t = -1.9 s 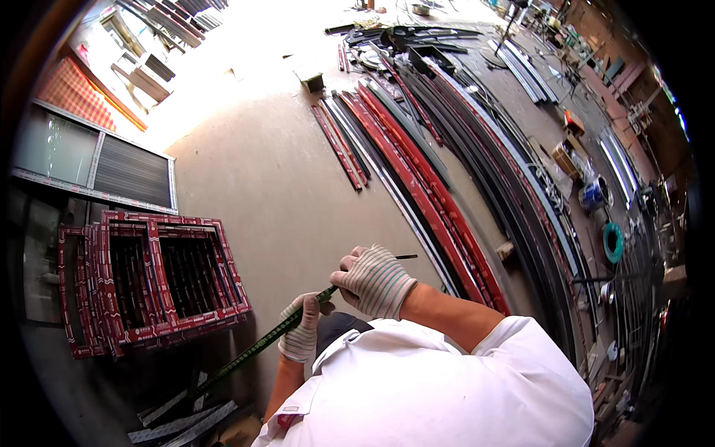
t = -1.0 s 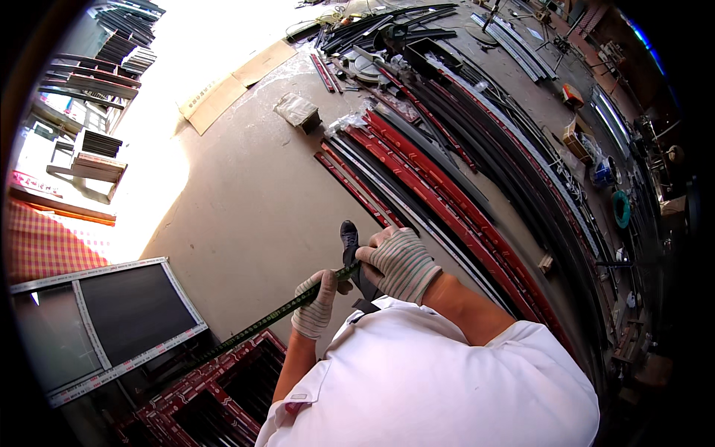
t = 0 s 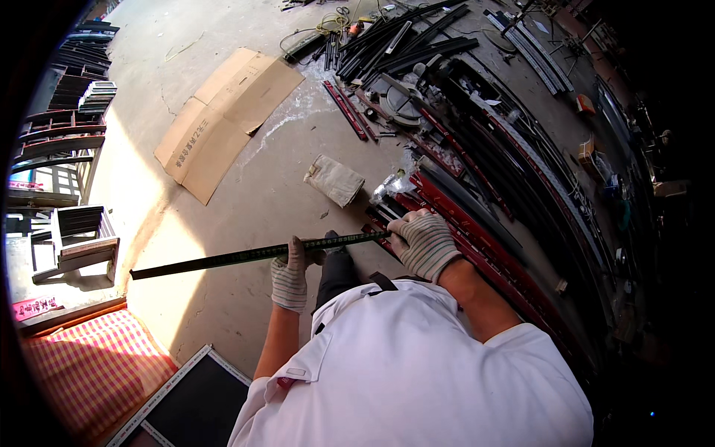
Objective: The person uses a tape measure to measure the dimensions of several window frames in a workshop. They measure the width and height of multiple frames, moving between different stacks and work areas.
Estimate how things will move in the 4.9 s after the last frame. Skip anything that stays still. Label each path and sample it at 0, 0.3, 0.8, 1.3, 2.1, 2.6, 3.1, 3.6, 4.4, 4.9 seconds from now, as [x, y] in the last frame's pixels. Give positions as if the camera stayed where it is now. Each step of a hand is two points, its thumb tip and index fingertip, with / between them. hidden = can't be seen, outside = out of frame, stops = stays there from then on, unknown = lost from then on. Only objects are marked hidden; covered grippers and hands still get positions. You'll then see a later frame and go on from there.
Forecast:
green tape measure: [307, 245] [274, 167] [301, 80] [330, 14] [305, 8] [301, 2] [287, 15] [228, 15] outside outside
left hand: [293, 242]/[312, 249] [245, 157]/[271, 169] [278, 89]/[293, 101] [334, 12]/[335, 13] [312, 7]/[313, 6] [303, 5]/[298, 6] [261, 27]/[258, 30] [210, 25]/[209, 23] outside outside
right hand: [395, 238]/[394, 231] [375, 176]/[376, 170] [385, 85]/[387, 85] [406, 23]/[406, 22] [361, 11]/[364, 11] outside [355, 0]/outside outside outside outside

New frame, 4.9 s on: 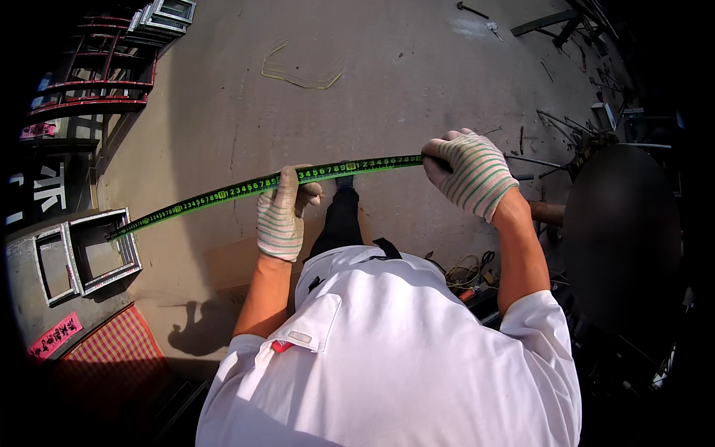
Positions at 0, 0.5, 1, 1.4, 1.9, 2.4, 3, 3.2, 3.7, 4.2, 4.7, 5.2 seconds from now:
green tape measure: [307, 174] outside outside outside outside hidden hidden hidden hidden hidden hidden hidden
left hand: [288, 169]/[309, 172] outside outside outside unknown
right hand: [436, 160]/[435, 156] outside outside outside outside unknown

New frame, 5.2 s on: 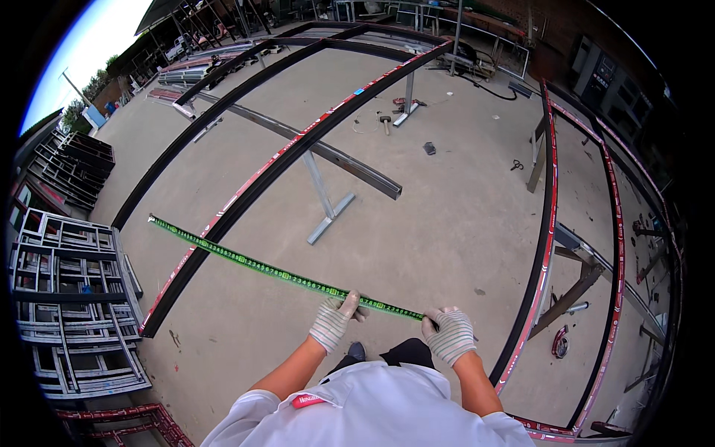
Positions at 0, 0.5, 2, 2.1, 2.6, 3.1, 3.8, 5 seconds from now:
green tape measure: [318, 287] [366, 185] [464, 58] [462, 53] [447, 45] [436, 46] [426, 38] [370, 23]
left hand: [356, 293]/[365, 306] [398, 185]/[405, 198] [474, 59]/[476, 66] [471, 54]/[475, 61] [451, 42]/[453, 46] [446, 44]/[444, 47] [437, 47]/[433, 50] [370, 23]/[369, 25]
right hand: [428, 321]/[429, 319] [455, 214]/[456, 215] [501, 74]/[500, 76] [500, 68]/[499, 70] [489, 56]/[489, 56] [465, 48]/[464, 49] [442, 33]/[440, 34] [367, 16]/[366, 17]

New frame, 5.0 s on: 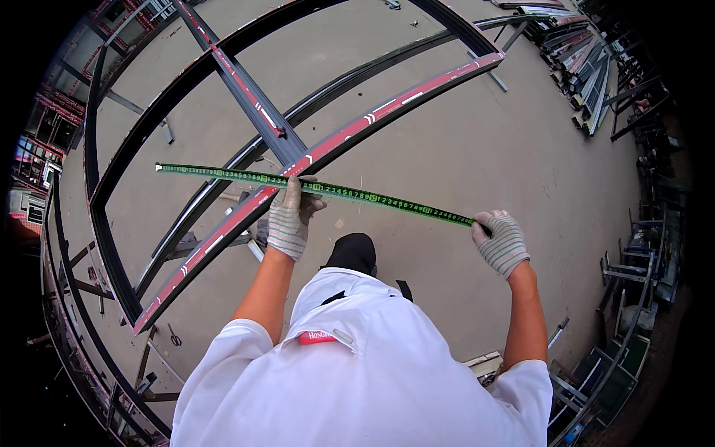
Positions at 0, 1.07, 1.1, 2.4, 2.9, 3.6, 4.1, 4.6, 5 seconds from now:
green tape measure: [324, 189] [403, 104] [405, 103] [428, 87] [454, 84] [455, 90] stops
left hand: [291, 177]/[312, 181] [378, 109]/[390, 113] [378, 109]/[389, 112] [362, 127]/[376, 133] [342, 148]/[356, 155] [331, 154]/[342, 160] [334, 146]/[346, 152] stops
right hand: [476, 226]/[477, 221] [493, 66]/[491, 67] [493, 64]/[491, 64] [482, 55]/[482, 59] [495, 50]/[495, 54] [498, 53]/[499, 58] stops

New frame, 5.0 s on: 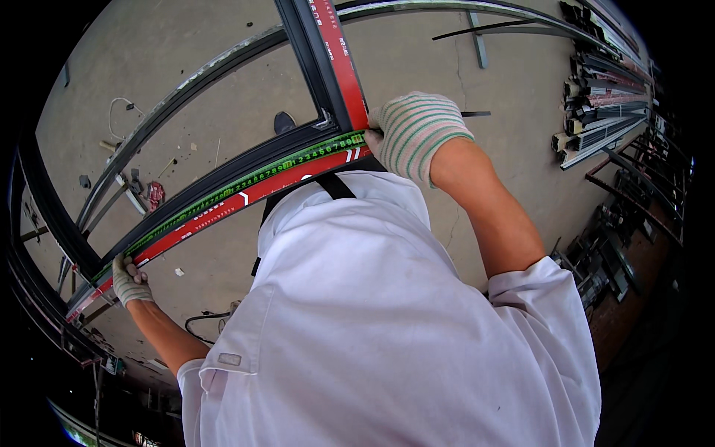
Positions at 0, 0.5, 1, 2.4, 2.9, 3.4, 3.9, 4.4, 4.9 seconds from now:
green tape measure: [246, 181] [245, 182] [245, 183] [205, 199] [225, 186] [214, 192] [217, 188] [217, 188] [208, 191]
left hand: [116, 253]/[126, 257] [117, 253]/[126, 256] [118, 252]/[128, 256] [123, 245]/[134, 248] [121, 244]/[131, 248] [121, 242]/[132, 245] [122, 239]/[134, 244] [123, 239]/[134, 242] [120, 245]/[130, 246]
right hand: [377, 133]/[386, 133] [376, 132]/[386, 134] [376, 129]/[385, 133] [381, 128]/[388, 123] [378, 126]/[388, 125] [379, 127]/[389, 122] [380, 127]/[387, 123] [381, 127]/[388, 123] [381, 119]/[386, 115]

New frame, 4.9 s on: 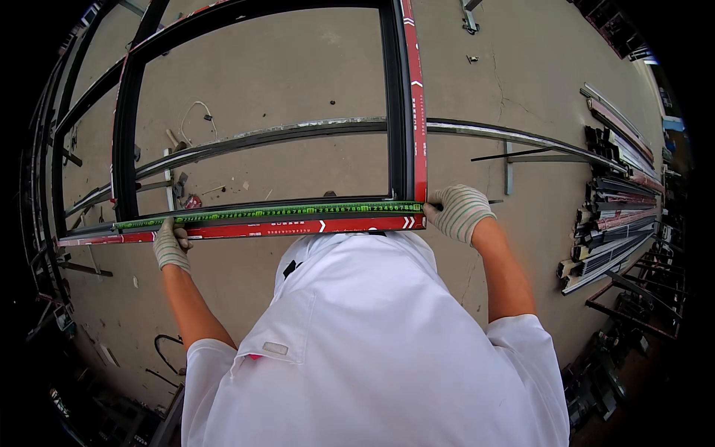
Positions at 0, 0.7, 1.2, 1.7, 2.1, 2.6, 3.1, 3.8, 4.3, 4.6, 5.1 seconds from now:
green tape measure: [285, 210] [259, 11] [259, 3] [259, 2] outside outside outside outside stops
left hand: [168, 213]/[176, 221] [215, 25]/[221, 29] [233, 9]/[236, 12] [231, 10]/[236, 13] [220, 15]/[223, 19] [216, 16]/[219, 20] [213, 17]/[216, 21] stops
right hand: [432, 204]/[434, 204] [431, 20]/[436, 21] [428, 7]/[430, 7] [422, 4]/[424, 3] outside/[418, 2] outside outside outside stops

